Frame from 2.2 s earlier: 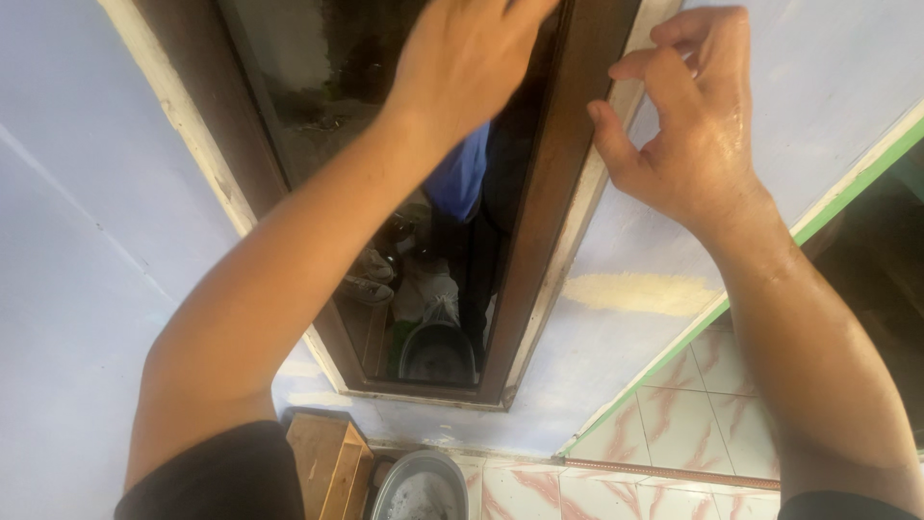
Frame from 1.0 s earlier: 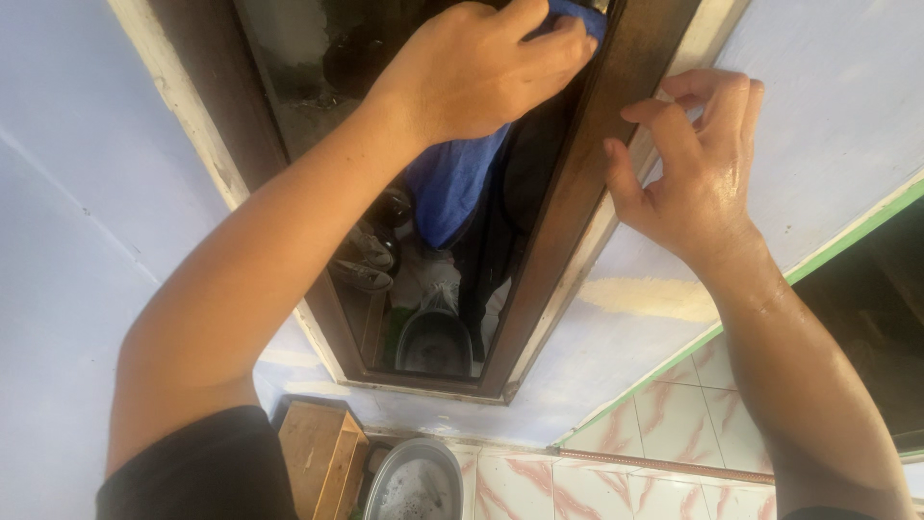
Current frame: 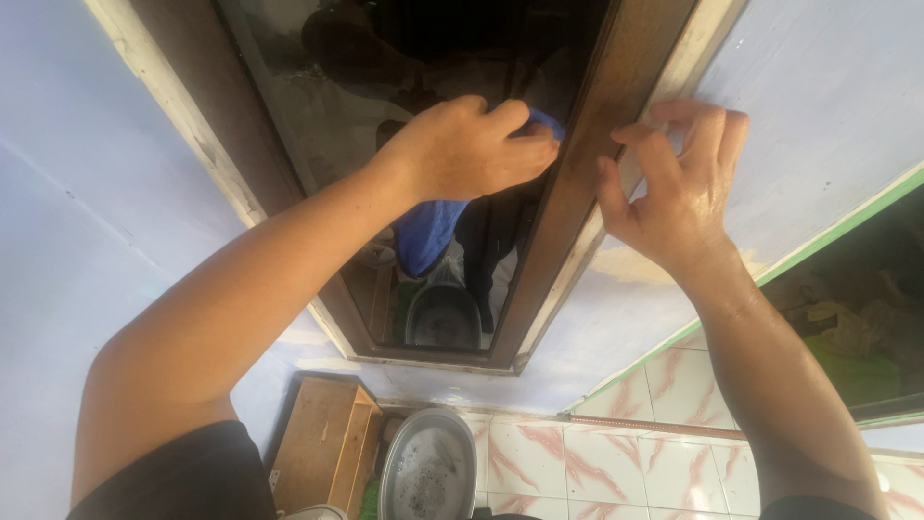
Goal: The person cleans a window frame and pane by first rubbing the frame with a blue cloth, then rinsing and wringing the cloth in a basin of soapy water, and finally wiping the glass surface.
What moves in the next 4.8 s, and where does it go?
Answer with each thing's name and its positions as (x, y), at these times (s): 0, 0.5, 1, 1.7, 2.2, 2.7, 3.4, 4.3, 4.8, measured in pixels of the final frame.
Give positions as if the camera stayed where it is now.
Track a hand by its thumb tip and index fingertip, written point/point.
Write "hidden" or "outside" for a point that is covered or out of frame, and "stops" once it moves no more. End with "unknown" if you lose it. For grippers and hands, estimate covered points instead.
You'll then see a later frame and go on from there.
blue cloth: (437, 214) (458, 181) (444, 225) (442, 277) (458, 281) (462, 313) (481, 336) (558, 463) (558, 493)
left hand: (527, 144)/(530, 138) (535, 97)/(555, 80) (524, 161)/(534, 150) (502, 227)/(518, 214) (502, 232)/(522, 214) (496, 273)/(515, 262) (494, 313)/(509, 297) (507, 437)/(494, 418) (524, 490)/(501, 447)
right hand: (616, 159)/(625, 141) (600, 177)/(610, 163) (602, 165)/(604, 145) (573, 202)/(574, 183) (566, 218)/(568, 201) (562, 242)/(563, 227) (533, 315)/(530, 300) (567, 471)/(584, 435) (608, 472)/(626, 447)

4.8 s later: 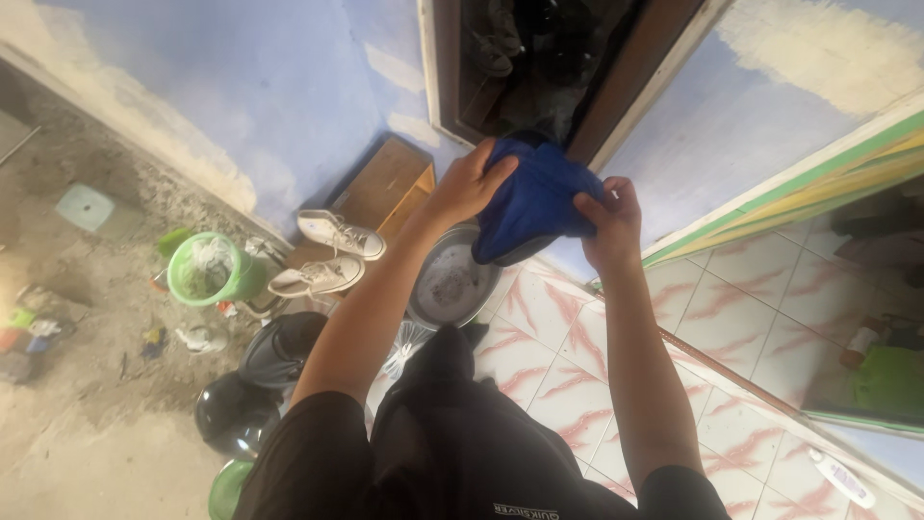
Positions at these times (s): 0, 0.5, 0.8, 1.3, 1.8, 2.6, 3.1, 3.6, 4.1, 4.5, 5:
blue cloth: (534, 198) (534, 210) (515, 207) (506, 190) (510, 171) (528, 149) (575, 35) outside (521, 154) (525, 187) (532, 179)
left hand: (515, 162)/(506, 153) (496, 202)/(488, 196) (499, 163)/(488, 143) (486, 178)/(480, 173) (500, 169)/(494, 164) (516, 142)/(515, 139) (551, 27)/(545, 23) outside (507, 150)/(497, 132) (519, 174)/(520, 184) (525, 188)/(527, 176)
right hand: (580, 198)/(603, 187) (595, 205)/(606, 180) (547, 231)/(563, 210) (528, 202)/(546, 199) (531, 176)/(529, 178) (537, 162)/(538, 164) (599, 49)/(600, 52) outside (533, 164)/(553, 156) (510, 197)/(528, 189) (544, 169)/(537, 173)

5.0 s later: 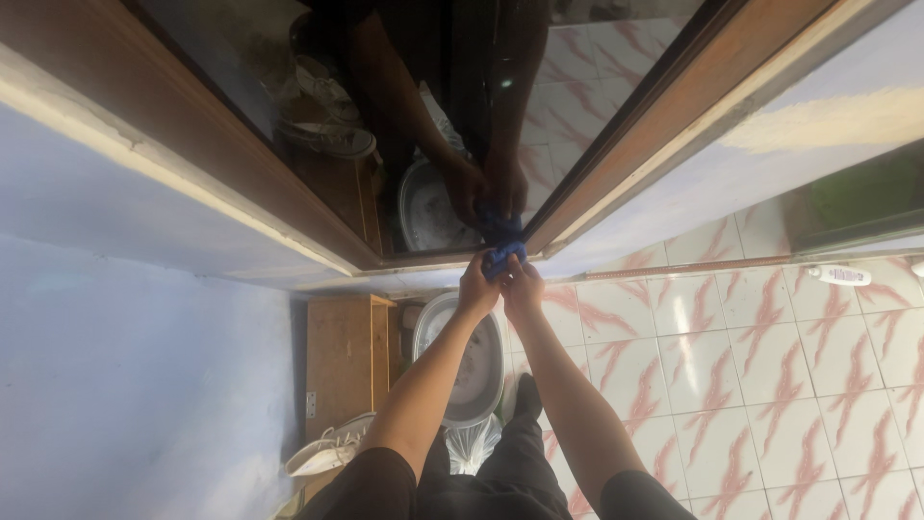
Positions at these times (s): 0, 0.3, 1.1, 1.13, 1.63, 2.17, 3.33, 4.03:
blue cloth: (504, 257) (505, 250) (522, 209) (522, 209) (684, 23) hidden (492, 254) (503, 213)
left hand: (503, 271)/(493, 250) (505, 258)/(490, 242) (521, 229)/(489, 203) (523, 228)/(490, 201) (652, 126)/(566, 22) unknown
right hand: (513, 245)/(506, 248) (512, 256)/(508, 251) (534, 225)/(529, 209) (537, 223)/(532, 206) (684, 86)/(653, 73) outside (494, 259)/(496, 252) (506, 233)/(509, 212)

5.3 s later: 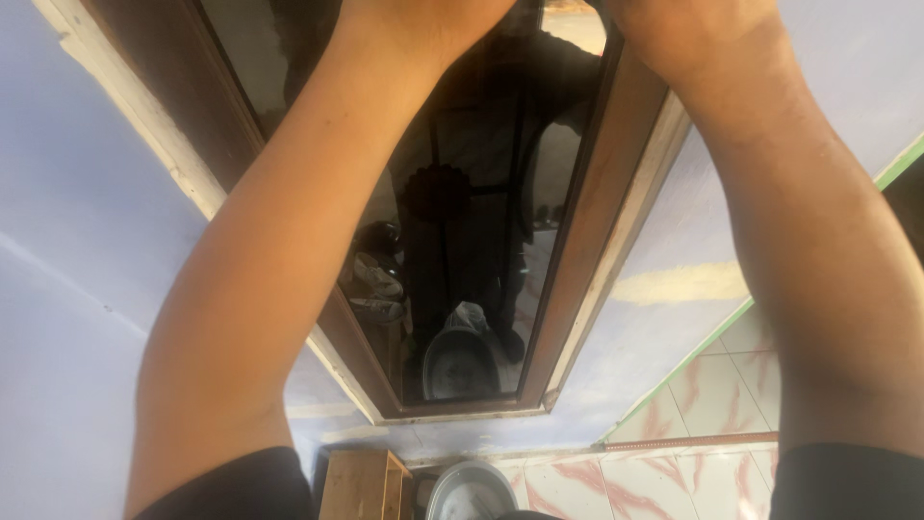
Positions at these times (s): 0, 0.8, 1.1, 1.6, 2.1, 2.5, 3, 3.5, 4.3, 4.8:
blue cloth: hidden hidden hidden outside outside (523, 106) (530, 286) (524, 369) (524, 415) (510, 422)

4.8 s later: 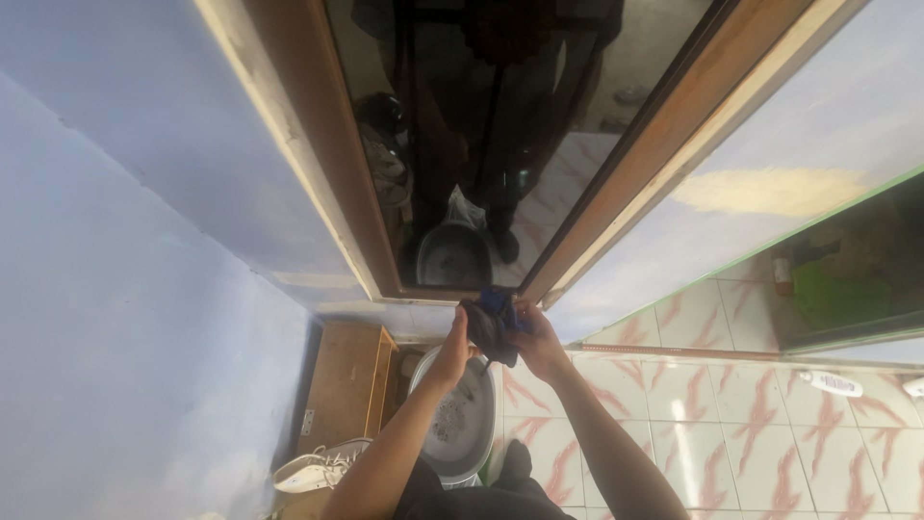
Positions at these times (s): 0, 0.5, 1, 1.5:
blue cloth: (492, 324) (543, 295) (527, 260) (548, 205)
left hand: (455, 307)/(482, 304) (504, 321)/(496, 250) (473, 234)/(476, 214) (520, 204)/(518, 181)
right hand: (507, 332)/(508, 311) (546, 263)/(555, 252) (574, 222)/(577, 210) (603, 203)/(626, 205)

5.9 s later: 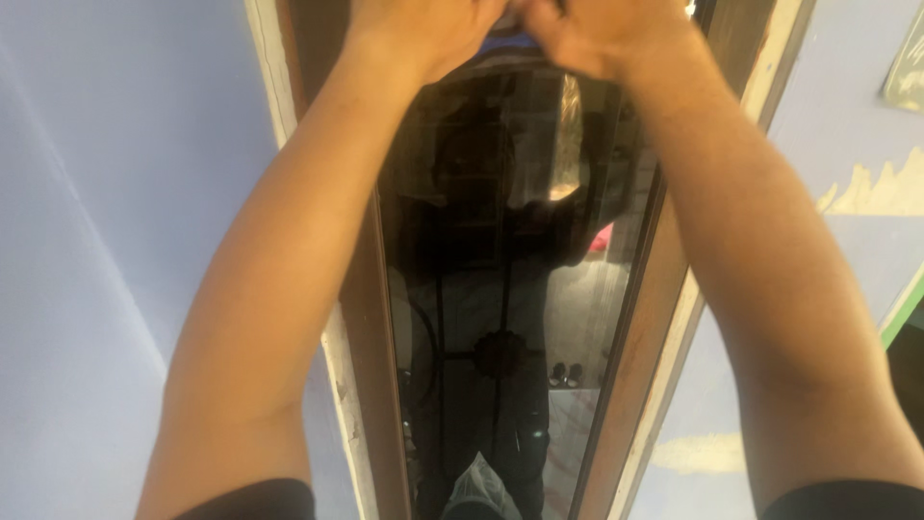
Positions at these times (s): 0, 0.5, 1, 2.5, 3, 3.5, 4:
blue cloth: hidden hidden (538, 132) outside outside outside outside

